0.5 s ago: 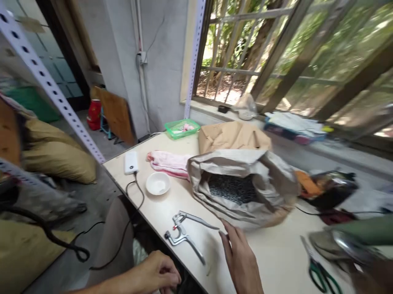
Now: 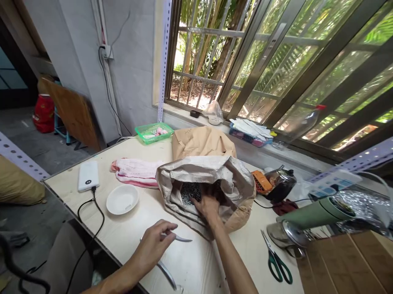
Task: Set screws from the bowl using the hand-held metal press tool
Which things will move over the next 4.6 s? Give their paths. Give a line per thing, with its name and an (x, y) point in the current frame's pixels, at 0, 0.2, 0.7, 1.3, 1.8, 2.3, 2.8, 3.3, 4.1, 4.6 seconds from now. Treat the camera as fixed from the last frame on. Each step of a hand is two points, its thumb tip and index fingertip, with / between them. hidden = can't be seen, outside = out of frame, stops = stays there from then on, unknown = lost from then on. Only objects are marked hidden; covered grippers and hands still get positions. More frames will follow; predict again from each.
handful of small screws: hidden hidden hidden hidden (207, 199) (214, 200) (131, 186) (119, 189) (118, 198) (129, 198)
left hand: (175, 233)/(180, 229) (189, 200)/(191, 193) (194, 187)/(197, 185) (198, 184)/(199, 185) (211, 184)/(211, 182) (212, 192)/(216, 193) (132, 174)/(134, 174) (115, 178)/(120, 182) (105, 176)/(128, 177) (127, 186)/(129, 179)
right hand: (194, 197)/(201, 184) (197, 193)/(200, 184) (201, 185)/(202, 184) (203, 185)/(202, 184) (214, 187)/(211, 181) unknown

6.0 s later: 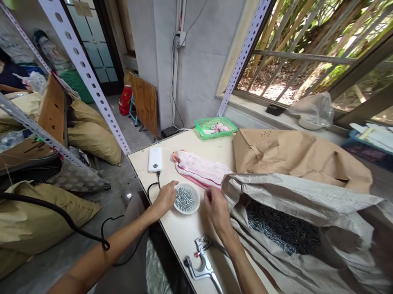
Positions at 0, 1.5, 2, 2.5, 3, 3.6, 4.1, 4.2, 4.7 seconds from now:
handful of small screws: (184, 198) (193, 204) stops
small silver screw: hidden (196, 254) (195, 255) (195, 257) (195, 258) (193, 262) stops
left hand: (175, 188)/(181, 183) (196, 255)/(192, 255) outside outside (196, 260)/(189, 260) (190, 264)/(185, 265) stops
right hand: (206, 195)/(204, 196) (222, 291)/(216, 279) (245, 291)/(235, 260) (241, 257)/(234, 249) outside/(221, 278) outside/(220, 277) outside/(220, 277) outside/(220, 276) outside/(216, 275)

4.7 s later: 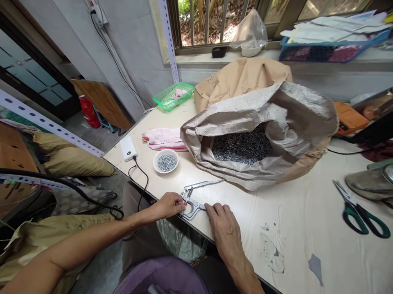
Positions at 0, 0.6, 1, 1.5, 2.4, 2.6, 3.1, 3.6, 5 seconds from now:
metal hand press tool: (196, 203) (196, 201) (203, 202) (206, 205) (195, 201) stops
left hand: (182, 208)/(181, 211) (183, 206)/(181, 210) (202, 215)/(204, 195) (212, 216)/(206, 209) (182, 200)/(179, 203) (175, 198)/(175, 201) unknown
right hand: (212, 213)/(205, 204) (212, 211)/(211, 187) (213, 209)/(214, 192) (214, 209)/(215, 214) (212, 216)/(210, 212) (212, 214)/(211, 214) stops

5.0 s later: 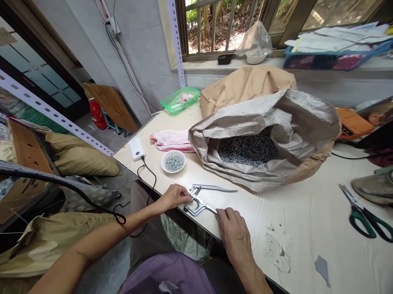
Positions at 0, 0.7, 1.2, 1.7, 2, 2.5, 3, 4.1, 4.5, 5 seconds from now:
metal hand press tool: (201, 202) (201, 203) (201, 203) (201, 201) (201, 201) (201, 202) (200, 201) (210, 203) (212, 203) (208, 203)
left hand: (193, 200)/(190, 201) (189, 205)/(188, 207) (188, 205)/(186, 209) (190, 220)/(196, 221) (190, 210)/(192, 212) (187, 206)/(186, 209) (188, 206)/(184, 207) (207, 215)/(213, 193) (214, 210)/(210, 201) (208, 204)/(206, 187)
right hand: (222, 216)/(217, 215) (222, 216)/(217, 218) (221, 215)/(218, 216) (220, 186)/(213, 187) (216, 190)/(213, 188) (219, 214)/(213, 203) (221, 214)/(212, 205) (215, 211)/(217, 194) (224, 209)/(221, 205) (220, 213)/(222, 189)

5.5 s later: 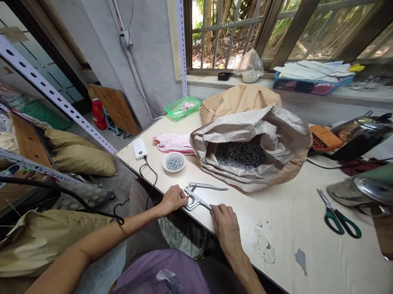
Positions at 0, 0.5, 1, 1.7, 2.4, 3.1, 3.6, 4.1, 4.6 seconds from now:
small silver screw: hidden hidden hidden (183, 188) (187, 198) (187, 199) (187, 199) hidden hidden
left hand: (185, 198)/(184, 201) (177, 216)/(176, 218) (178, 163)/(179, 165) (181, 190)/(182, 188) (185, 199)/(184, 202) (185, 202)/(183, 202) (185, 202)/(184, 203) (184, 201)/(183, 202) (190, 201)/(187, 202)
right hand: (214, 210)/(209, 208) (213, 211)/(211, 207) (214, 211)/(212, 207) (213, 210)/(211, 207) (214, 211)/(211, 208) (214, 210)/(211, 210) (200, 200)/(198, 197) (193, 196)/(190, 190) (192, 196)/(193, 192)

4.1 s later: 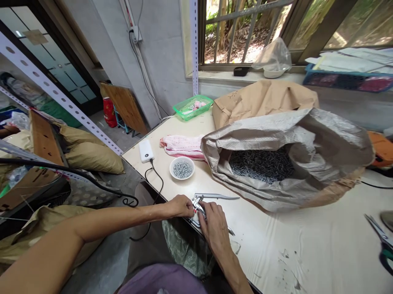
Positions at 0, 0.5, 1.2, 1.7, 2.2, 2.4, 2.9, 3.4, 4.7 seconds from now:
metal hand press tool: (201, 207) (203, 206) (199, 207) (202, 211) (203, 212) (213, 214) (215, 217) (201, 209) (211, 212)
left hand: (190, 213)/(188, 214) (196, 213)/(192, 214) (188, 213)/(187, 215) (189, 213)/(187, 215) (195, 211)/(193, 209) (214, 228)/(221, 206) (221, 224)/(216, 218) (190, 203)/(183, 206) (185, 237)/(181, 241)
right hand: (199, 208)/(196, 201) (198, 208)/(199, 203) (200, 209)/(197, 204) (208, 221)/(213, 197) (223, 224)/(223, 202) (221, 228)/(223, 204) (228, 219)/(225, 222) (228, 225)/(230, 206) (229, 232)/(226, 226)

